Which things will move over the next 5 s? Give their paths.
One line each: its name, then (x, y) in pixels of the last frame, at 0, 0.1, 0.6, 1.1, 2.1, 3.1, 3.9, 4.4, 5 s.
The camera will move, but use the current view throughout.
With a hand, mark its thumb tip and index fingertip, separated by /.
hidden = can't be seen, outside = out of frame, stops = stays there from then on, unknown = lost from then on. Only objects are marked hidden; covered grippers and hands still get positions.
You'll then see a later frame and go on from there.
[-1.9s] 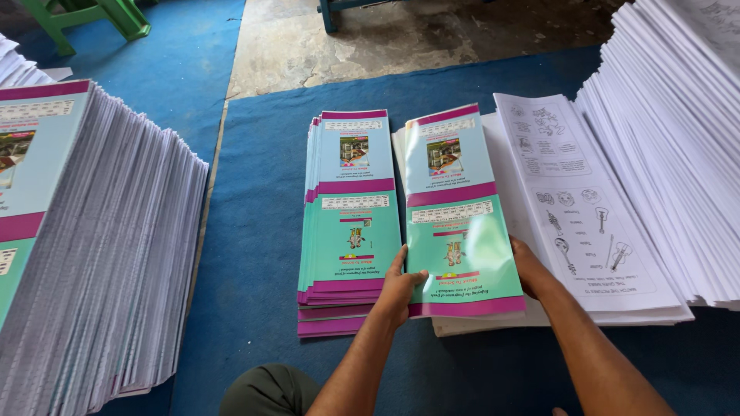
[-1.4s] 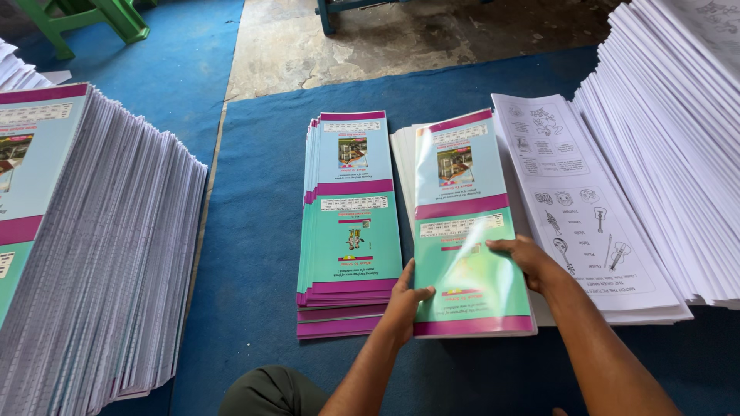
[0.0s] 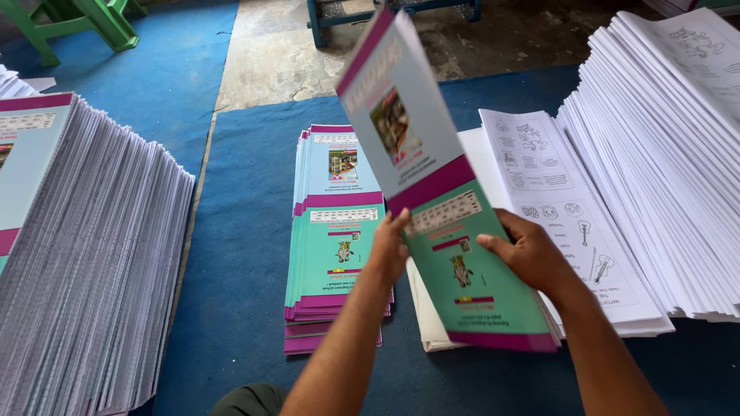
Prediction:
teal and magenta booklet: (439, 196) (438, 185) (483, 173) (494, 179) (470, 170) (145, 224) outside outside outside
left hand: (405, 210)/(410, 207) (404, 200)/(404, 193) (433, 198)/(431, 195) (443, 220)/(447, 205) (415, 221)/(410, 213) (67, 263)/(81, 247) outside outside outside
right hand: (481, 238)/(476, 218) (487, 234)/(488, 216) (514, 218)/(524, 207) (513, 227)/(520, 209) (498, 241)/(510, 223) (181, 284)/(197, 246) outside outside outside/(19, 263)

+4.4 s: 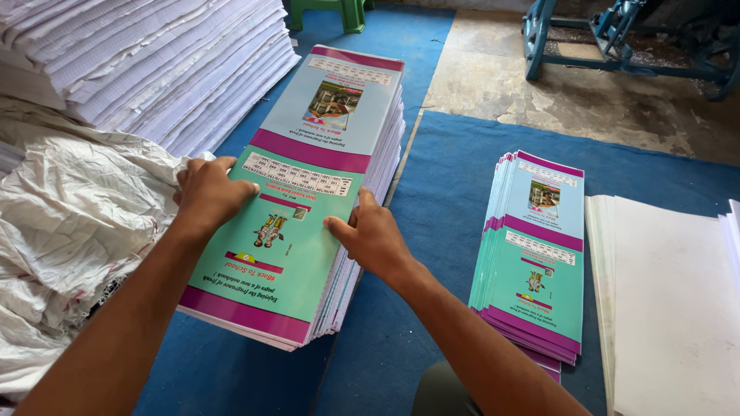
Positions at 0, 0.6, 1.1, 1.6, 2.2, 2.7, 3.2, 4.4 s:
teal and magenta booklet cover: (541, 240) (541, 240) (541, 240) (541, 240) (545, 242) (554, 242) (621, 262) (603, 298)
left hand: (252, 191)/(231, 163) (256, 191)/(255, 157) (334, 170)/(329, 147) (505, 248)/(511, 239) (509, 343)/(519, 309) (519, 335)/(524, 311) (638, 385)/(607, 318) (528, 325)/(519, 304)
right hand: (327, 218)/(351, 194) (325, 220)/(366, 189) (396, 215)/(412, 190) (537, 309)/(547, 302) (568, 326)/(585, 335) (601, 309)/(589, 311) (684, 342)/(684, 352) (739, 406)/outside

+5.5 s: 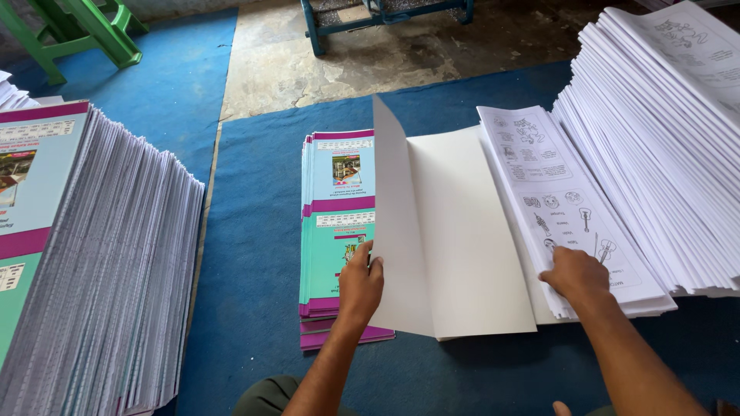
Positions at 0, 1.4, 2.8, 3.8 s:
teal and magenta booklet cover: (423, 233) (433, 231) (422, 226) (467, 205)
folded set of printed pages: (553, 203) (535, 209) (471, 214) hidden
left hand: (379, 258)/(374, 241) (390, 247)/(389, 233) (403, 239)/(401, 223) (437, 262)/(423, 249)
right hand: (540, 278)/(556, 265) (548, 260)/(581, 269) (506, 243)/(506, 228) (506, 244)/(505, 230)

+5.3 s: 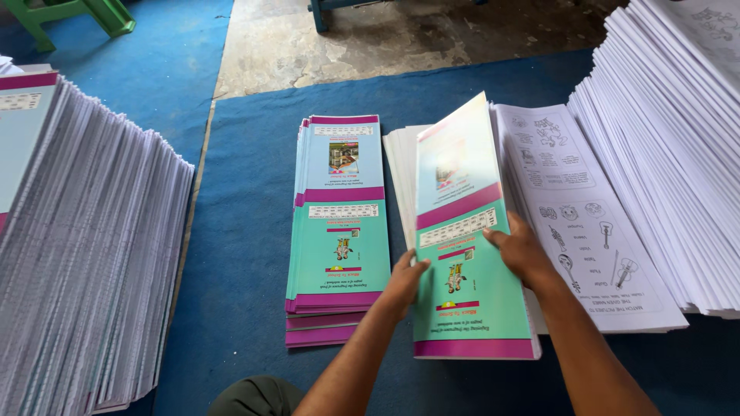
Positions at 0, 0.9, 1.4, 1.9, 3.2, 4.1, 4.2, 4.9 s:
teal and magenta booklet cover: (462, 220) (469, 211) (456, 220) (446, 234) (228, 169) (66, 214) (68, 218) (46, 224)
left hand: (425, 261)/(413, 253) (446, 257)/(442, 257) (417, 245)/(423, 246) (412, 255)/(410, 249) (53, 236)/(78, 228) outside outside outside
right hand: (486, 229)/(486, 219) (482, 227)/(485, 207) (489, 236)/(487, 228) (476, 267)/(483, 244) (157, 257)/(199, 196) outside outside outside

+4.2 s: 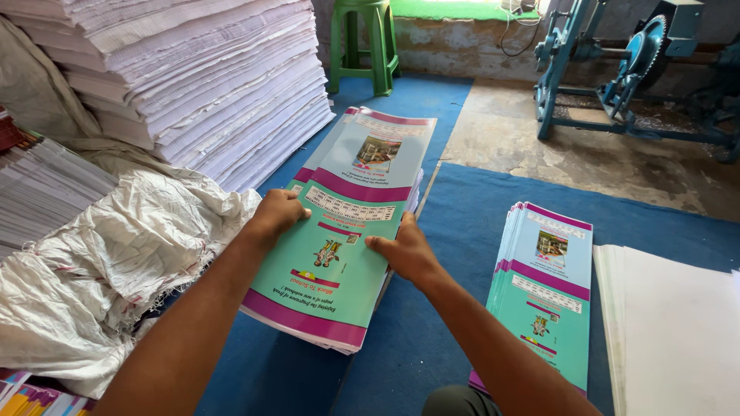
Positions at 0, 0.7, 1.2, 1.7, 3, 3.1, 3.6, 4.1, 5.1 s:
teal and magenta booklet cover: (353, 205) (337, 203) (334, 203) (330, 208) (309, 193) stops
teal and magenta booklet cover: (549, 285) (549, 285) (549, 285) (549, 285) (549, 285) (549, 285) (549, 285) (553, 287) (596, 298)
left hand: (308, 211)/(303, 200) (291, 206)/(285, 200) (289, 207)/(286, 198) (285, 215)/(293, 186) (499, 210)/(506, 203) (526, 235)/(534, 227) (619, 362)/(619, 356) (581, 414)/(576, 355) (611, 366)/(601, 367)
right hand: (367, 236)/(386, 217) (346, 238)/(369, 231) (343, 237)/(389, 216) (339, 239)/(387, 218) (547, 267)/(567, 268) (577, 287)/(598, 289) (695, 393)/(713, 401) outside (660, 347)/(610, 352)

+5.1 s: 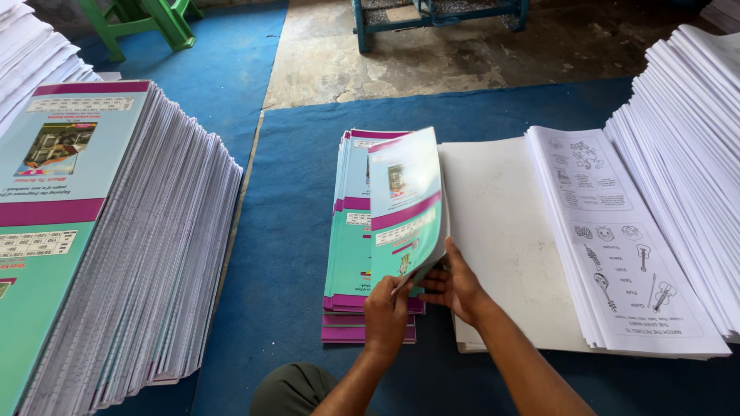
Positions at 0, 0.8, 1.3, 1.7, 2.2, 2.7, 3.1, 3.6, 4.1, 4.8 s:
teal and magenta booklet cover: (408, 210) (425, 232) (440, 236) (445, 239) (449, 238) (450, 243) (451, 241) (450, 242) (449, 241) (464, 245)
folded set of printed pages: (608, 232) (608, 232) (608, 232) (608, 232) (609, 234) (604, 237) (597, 240) (586, 240) (581, 240) (545, 226)
left hand: (409, 280)/(404, 284) (374, 258)/(373, 282) (357, 297)/(351, 285) (381, 293)/(369, 285) (393, 283)/(387, 270) (396, 290)/(390, 273) (395, 290)/(388, 272) (393, 287)/(387, 271) (391, 285)/(389, 273) (426, 278)/(424, 263)
right hand: (450, 241)/(427, 257) (466, 273)/(466, 263) (536, 283)/(535, 273) (532, 298)/(547, 280) (579, 286)/(591, 274) (578, 281)/(588, 275) (589, 278)/(628, 289) (587, 288)/(648, 306) (604, 283)/(611, 291) (578, 262)/(578, 250)

